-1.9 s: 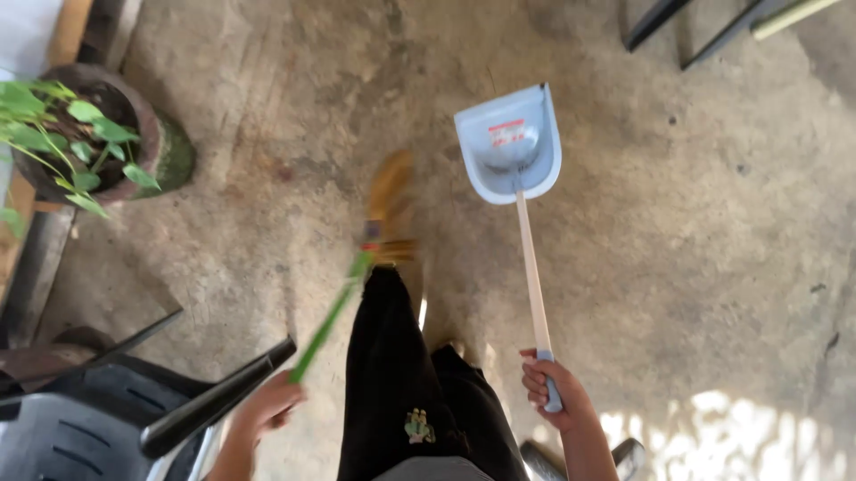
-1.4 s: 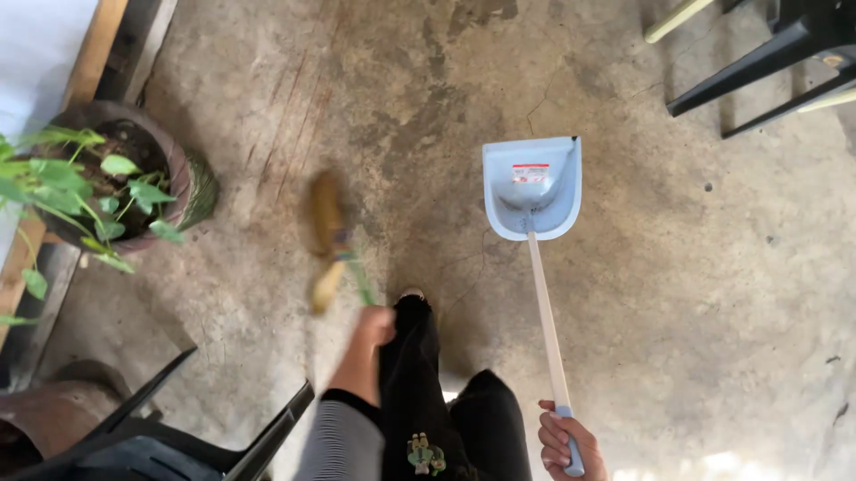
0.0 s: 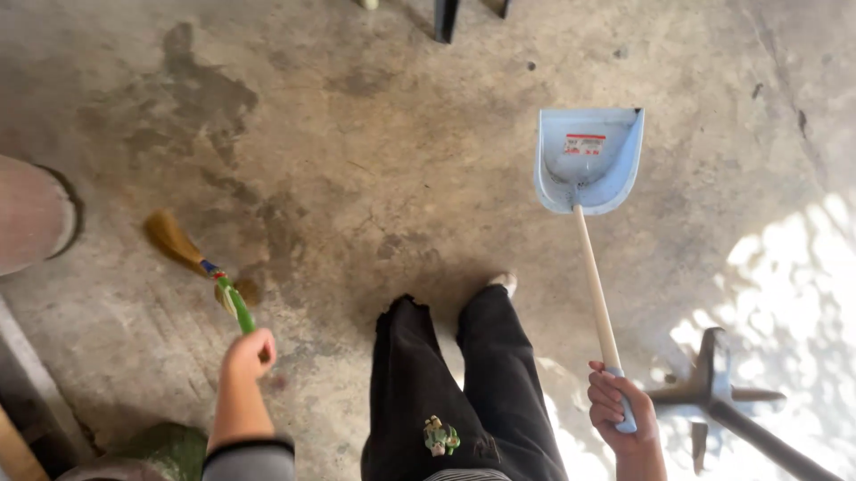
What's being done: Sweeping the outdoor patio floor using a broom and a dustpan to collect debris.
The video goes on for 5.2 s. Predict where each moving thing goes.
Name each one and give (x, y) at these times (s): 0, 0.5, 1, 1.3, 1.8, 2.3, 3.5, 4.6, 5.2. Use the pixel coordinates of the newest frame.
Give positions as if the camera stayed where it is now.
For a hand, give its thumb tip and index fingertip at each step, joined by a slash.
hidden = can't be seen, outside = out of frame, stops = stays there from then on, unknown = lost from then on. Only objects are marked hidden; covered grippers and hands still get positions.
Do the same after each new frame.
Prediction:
straw broom with green handle: (218, 275) (595, 186) (368, 104) (497, 106) (665, 43) (643, 102) outside outside outside
light blue long-handled dustpan: (586, 163) (747, 105) outside outside outside outside outside outside outside
left hand: (302, 356)/(298, 352) (563, 263)/(555, 260) (392, 215)/(382, 212) (542, 184)/(534, 182) (574, 138)/(570, 139) (684, 187)/(678, 183) (807, 64)/(798, 58) outside outside
right hand: (609, 377)/(596, 369) (748, 342)/(729, 330) (817, 252)/(799, 239) (819, 195)/(804, 183) outside outside outside outside outside

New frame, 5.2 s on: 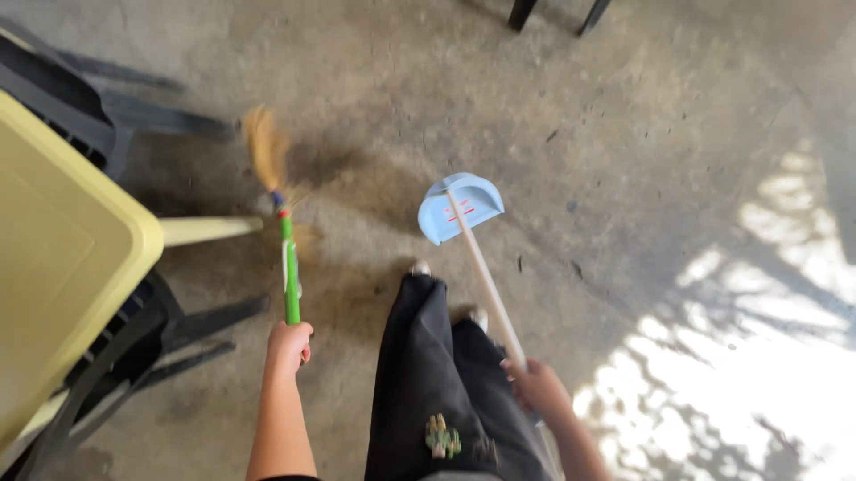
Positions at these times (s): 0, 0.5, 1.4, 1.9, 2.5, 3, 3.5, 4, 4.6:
straw broom with green handle: (284, 214) (403, 164) (223, 148) (423, 99) (346, 81) (371, 90) (339, 61) (253, 11) (420, 5)
light blue long-handled dustpan: (460, 208) (434, 183) (447, 51) (497, 68) (478, 105) (494, 105) (479, 88) (454, 51) (450, 37)
left hand: (310, 330)/(305, 333) (395, 246)/(391, 241) (258, 247)/(250, 246) (401, 191)/(392, 186) (296, 196)/(300, 191) (315, 192)/(314, 188) (275, 175)/(271, 173) (286, 90)/(281, 88) (324, 99)/(324, 99)
right hand: (506, 362)/(511, 379) (476, 337)/(488, 356) (505, 262)/(510, 269) (503, 235)/(493, 241) (528, 179)/(508, 173) (514, 170)/(535, 165) (513, 121)/(513, 132) (487, 92)/(489, 97) (477, 78)/(480, 85)

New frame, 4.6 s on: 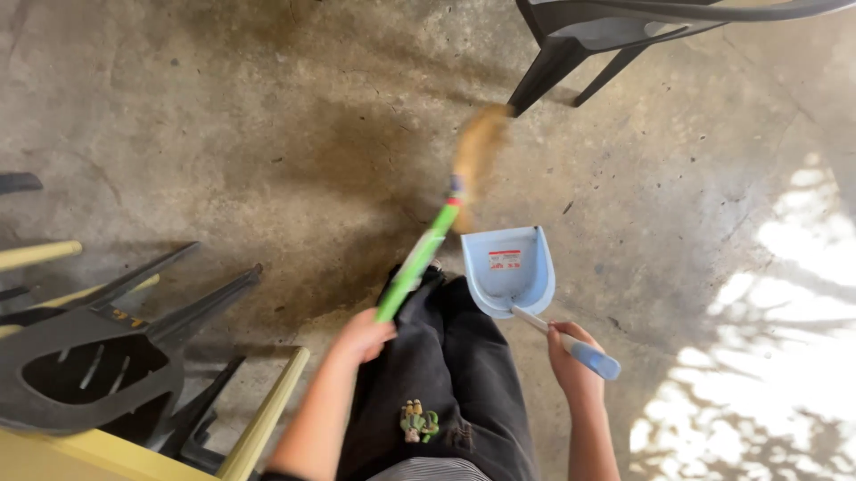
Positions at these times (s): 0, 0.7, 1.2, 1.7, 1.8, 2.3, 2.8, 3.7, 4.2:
straw broom with green handle: (453, 203) (155, 172) (432, 141) (309, 110) (371, 129) (608, 154) (628, 162) (629, 341) (770, 133)
light blue long-handled dustpan: (508, 273) (410, 206) (444, 184) (584, 204) (619, 201) (746, 242) (766, 276) outside (827, 335)
left hand: (389, 331)/(388, 326) (226, 238)/(220, 239) (358, 227)/(347, 226) (337, 207)/(331, 200) (393, 218)/(389, 213) (504, 214)/(497, 211) (609, 198)/(604, 192) (568, 321)/(563, 311) (691, 170)/(690, 167)
right hand: (552, 329)/(553, 326) (453, 271)/(456, 266) (467, 271)/(470, 267) (603, 284)/(607, 284) (632, 283)/(638, 282) (719, 326)/(722, 326) (734, 365)/(737, 367) (781, 473)/(779, 476) (760, 380)/(761, 382)

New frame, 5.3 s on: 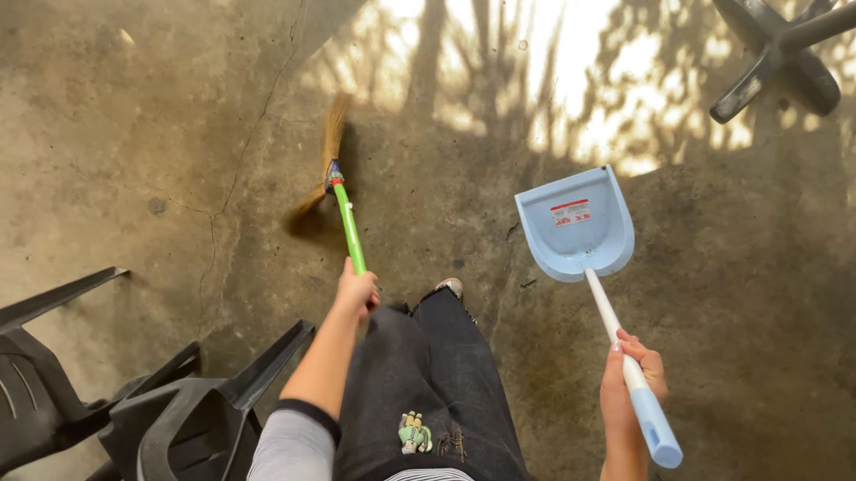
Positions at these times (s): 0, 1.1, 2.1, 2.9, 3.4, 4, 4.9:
straw broom with green handle: (337, 184) (326, 42) outside outside outside outside outside
light blue long-handled dustpan: (576, 226) (585, 81) outside outside outside outside outside
left hand: (373, 280)/(355, 260) (372, 151)/(352, 132) (446, 41)/(442, 45) outside outside outside outside
right hand: (616, 344)/(618, 345) (607, 209)/(609, 212) outside outside outside outside outside

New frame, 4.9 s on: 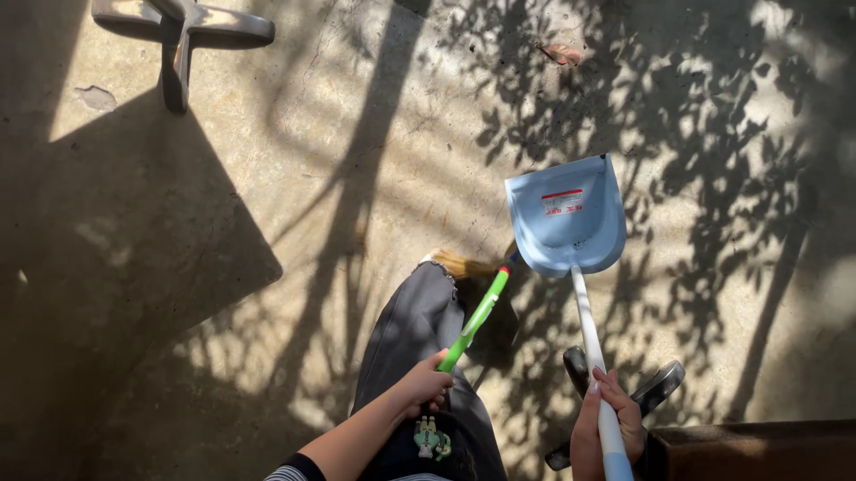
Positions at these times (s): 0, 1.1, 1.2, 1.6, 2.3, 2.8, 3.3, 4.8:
straw broom with green handle: (504, 271) (470, 134) (543, 157) (640, 157) outside (627, 24) outside outside
light blue long-handled dustpan: (566, 218) (634, 118) (652, 106) (724, 77) outside outside outside outside
left hand: (452, 388)/(453, 353) (436, 240)/(432, 221) (499, 242)/(493, 225) (628, 182)/(623, 178) (613, 99)/(580, 89) (613, 68)/(607, 68) (673, 54)/(641, 55) (456, 53)/(430, 51)
right hand: (597, 394)/(596, 384) (683, 256)/(680, 263) (719, 239)/(712, 251) (840, 212)/(828, 228) (825, 69)/(821, 76) outside (851, 65)/(840, 75) outside

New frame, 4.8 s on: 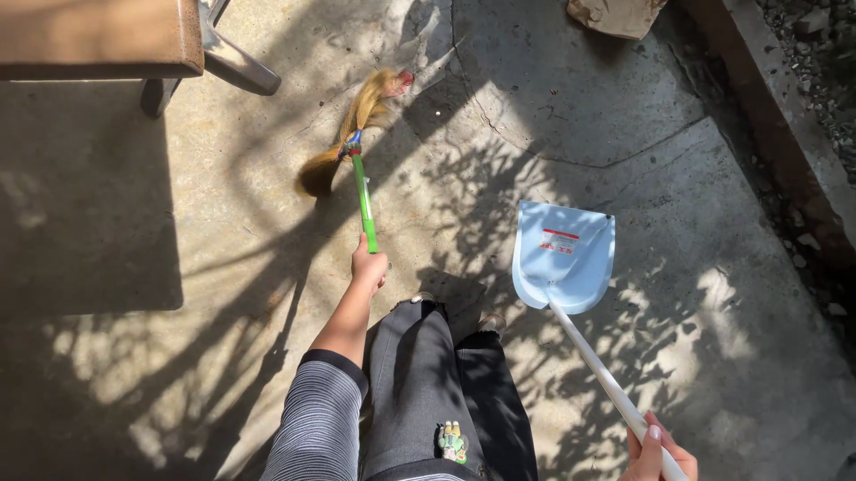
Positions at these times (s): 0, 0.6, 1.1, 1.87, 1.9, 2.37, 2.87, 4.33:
straw broom with green handle: (356, 151) (414, 214) (487, 192) (649, 210) (637, 194) (641, 111) (745, 252) outside
light blue long-handled dustpan: (563, 257) (517, 235) (587, 231) (788, 274) (793, 273) (843, 225) outside hidden
crumpled brown paper bag: (615, 13) (615, 13) (615, 13) (615, 13) (615, 13) (615, 13) (615, 13) outside
left hand: (380, 260)/(365, 238) (384, 273)/(379, 275) (451, 302)/(443, 306) (605, 256)/(601, 254) (596, 240)/(592, 238) (600, 227)/(599, 223) (716, 274)/(711, 268) outside
right hand: (657, 424)/(653, 437) (585, 374)/(586, 376) (629, 399)/(629, 402) (829, 443)/(816, 449) (837, 442)/(821, 448) outside outside unknown

